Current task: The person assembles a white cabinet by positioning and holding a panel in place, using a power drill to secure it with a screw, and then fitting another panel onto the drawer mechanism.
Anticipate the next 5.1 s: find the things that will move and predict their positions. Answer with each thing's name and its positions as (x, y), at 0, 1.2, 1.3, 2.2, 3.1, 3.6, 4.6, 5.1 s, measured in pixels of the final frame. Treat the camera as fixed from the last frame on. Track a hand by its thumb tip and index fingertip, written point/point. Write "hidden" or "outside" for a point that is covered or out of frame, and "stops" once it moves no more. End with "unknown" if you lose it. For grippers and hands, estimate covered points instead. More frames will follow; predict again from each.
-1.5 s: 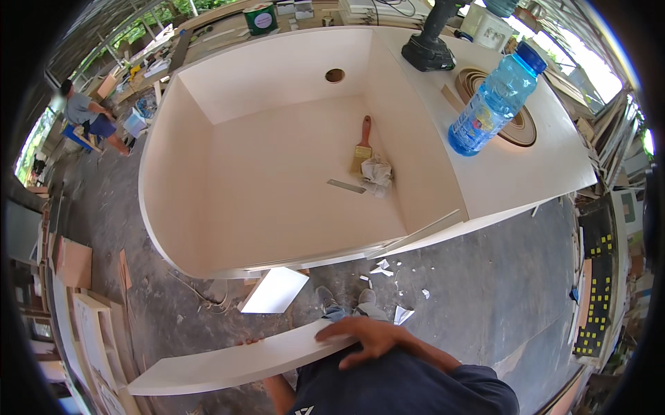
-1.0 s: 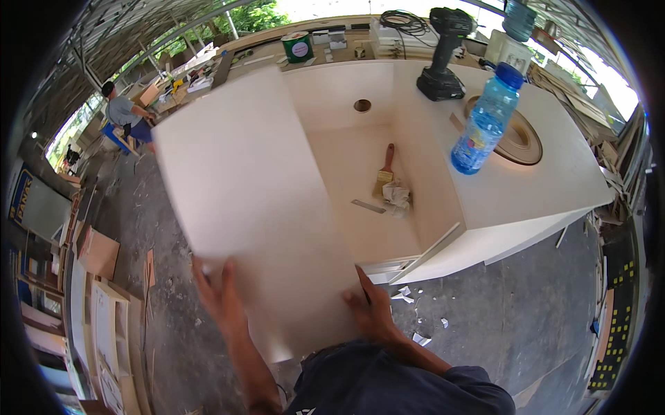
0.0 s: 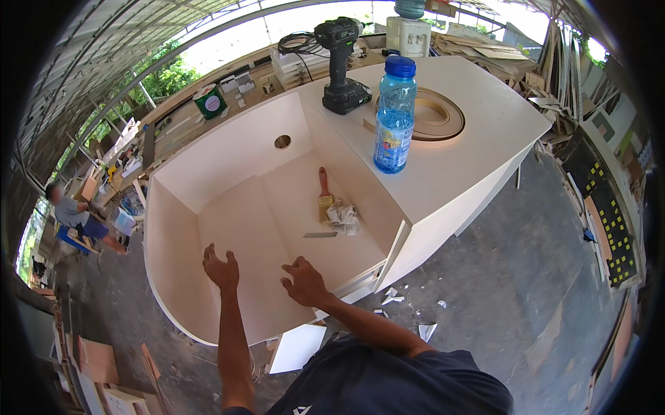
black cordless drill: (340, 64) (247, 120) (232, 244) (437, 299) (382, 324) (328, 350) (320, 358) (320, 356)
white drawer: (355, 289) (355, 289) (355, 289) (330, 304) (321, 336) (318, 362) stops
left hand: (227, 251)/(213, 244) (249, 77)/(232, 79) (264, 215)/(216, 201) (334, 306)/(322, 296) (367, 358)/(359, 349) (362, 385)/(346, 387) (337, 385)/(331, 387) (335, 384)/(333, 385)
right hand: (285, 280)/(289, 269) (422, 294)/(418, 255) (400, 307)/(394, 249) (438, 309)/(435, 303) (374, 331)/(372, 330) (313, 354)/(314, 354) (309, 367)/(313, 367) (310, 365)/(314, 365)

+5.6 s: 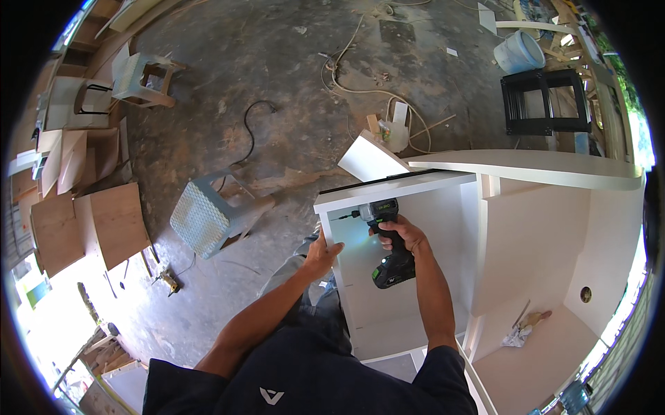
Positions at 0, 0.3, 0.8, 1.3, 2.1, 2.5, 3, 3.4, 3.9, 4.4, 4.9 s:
black cordless drill: (391, 242) (389, 241) (388, 241) (387, 243) (387, 242) (385, 241) (386, 241) (385, 240) (413, 296) (398, 342) (405, 343)
left hand: (341, 244)/(335, 233) (338, 249)/(327, 224) (340, 247)/(333, 231) (341, 250)/(326, 223) (343, 248)/(328, 225) (344, 247)/(330, 225) (344, 246)/(332, 226) (344, 245)/(329, 222) (337, 250)/(324, 234) (344, 287)/(343, 279) (346, 289)/(344, 278)
right hand: (382, 226)/(375, 223) (380, 227)/(375, 223) (378, 229)/(375, 224) (377, 230)/(373, 224) (376, 229)/(373, 222) (375, 229)/(371, 223) (375, 230)/(371, 222) (374, 229)/(370, 222) (410, 276)/(404, 276) (389, 328)/(387, 330) (396, 330)/(398, 331)

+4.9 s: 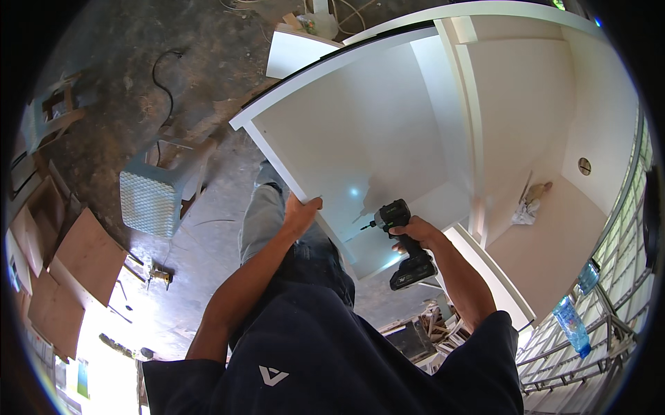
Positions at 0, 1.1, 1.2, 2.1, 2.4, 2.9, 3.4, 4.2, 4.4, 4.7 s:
left hand: (319, 203)/(313, 192) (325, 205)/(318, 191) (326, 205)/(317, 190) (326, 196)/(310, 182) (327, 195)/(313, 181) (334, 191)/(321, 180) (342, 187)/(325, 171) stops
right hand: (391, 231)/(392, 231) (385, 241)/(395, 238) (385, 241)/(395, 239) (383, 242)/(395, 239) (384, 242)/(396, 239) (390, 238)/(403, 236) stops

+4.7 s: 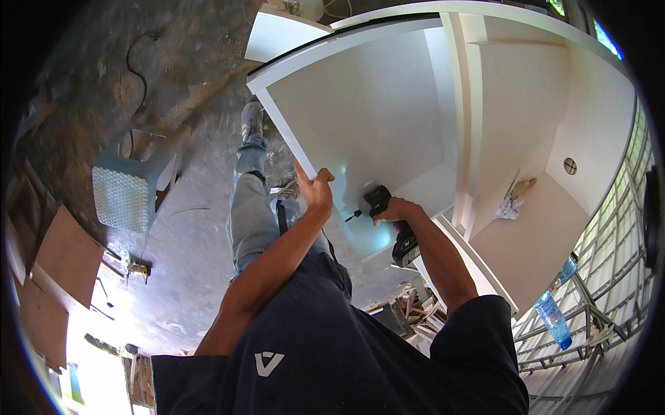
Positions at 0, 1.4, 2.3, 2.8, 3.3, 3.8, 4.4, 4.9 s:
white rectangular panel: (522, 112) (522, 112) (522, 112) (522, 112) (522, 112) (535, 106) (562, 143) (572, 156)
black cordless drill: (394, 222) (352, 298) (290, 292) (428, 359) (502, 346) (507, 324) (502, 332) (502, 332)
white drawer: (366, 130) (407, 159) (398, 139) (405, 139) (396, 135) stops
left hand: (328, 176)/(310, 158) (355, 140)/(344, 135) (406, 98)/(401, 92) (393, 88)/(391, 84) (444, 86)/(445, 85) (451, 108)/(450, 92) (491, 134)/(502, 107) (337, 201)/(364, 134)
right hand: (376, 225)/(389, 222) (348, 293)/(351, 292) (293, 286)/(283, 288) (440, 366)/(437, 361) (512, 357)/(510, 355) (520, 335)/(513, 329) (489, 347)/(490, 345) (538, 210)/(527, 167)

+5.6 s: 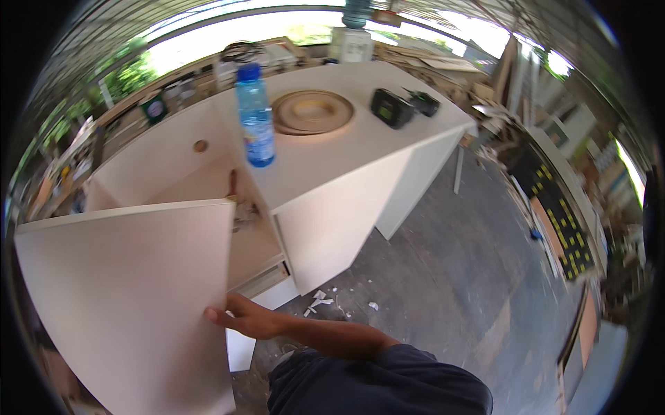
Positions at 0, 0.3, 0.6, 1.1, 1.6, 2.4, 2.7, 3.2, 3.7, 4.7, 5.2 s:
white rectangular panel: (135, 301) (209, 338) (222, 357) (221, 369) (224, 370) (171, 399) (195, 367) (256, 320) (279, 306) (265, 348) (274, 371)
left hand: (191, 414)/(184, 395) outside outside outside outside (203, 374)/(180, 367) (230, 352)/(207, 334) (204, 359)/(185, 347) (168, 372)/(159, 355) (184, 371)/(179, 357) (225, 367)/(226, 351)
right hand: (217, 310)/(198, 301) (252, 245)/(232, 242) (255, 271)/(245, 275) (258, 293)/(255, 299) (279, 295)/(271, 301) (296, 330)/(293, 307) (255, 338)/(261, 333) (352, 290)/(323, 270) (378, 292)/(349, 273) (361, 300)/(334, 297) (376, 321)/(353, 320)

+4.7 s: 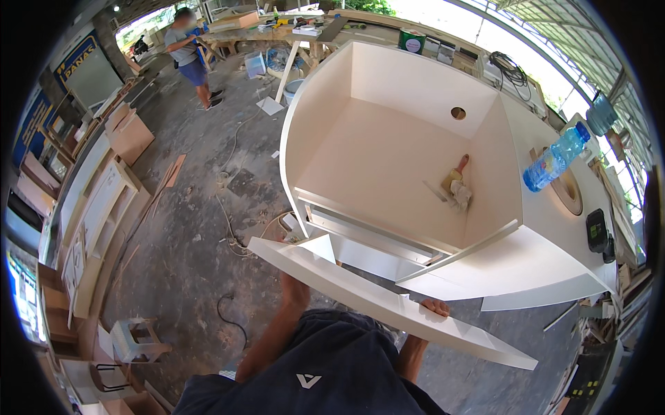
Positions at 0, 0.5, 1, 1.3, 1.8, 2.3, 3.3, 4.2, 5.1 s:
white rectangular panel: (379, 301) (350, 322) (356, 300) (357, 284) (350, 276) (365, 246) (376, 222) (380, 213) (380, 210)
left hand: (295, 252)/(298, 237) (314, 278)/(329, 269) (310, 266)/(323, 257) (306, 254)/(323, 246) (291, 249)/(304, 240) (291, 225)/(303, 227) (282, 212)/(293, 209) (287, 210)/(293, 209) (285, 208)/(289, 206)
right hand: (458, 334)/(447, 314) (443, 357)/(433, 341) (436, 322)/(428, 308) (429, 303)/(424, 291) (422, 292)/(420, 283) (429, 272)/(423, 276) (428, 269)/(422, 258) (422, 267)/(418, 263) (422, 265)/(417, 267)

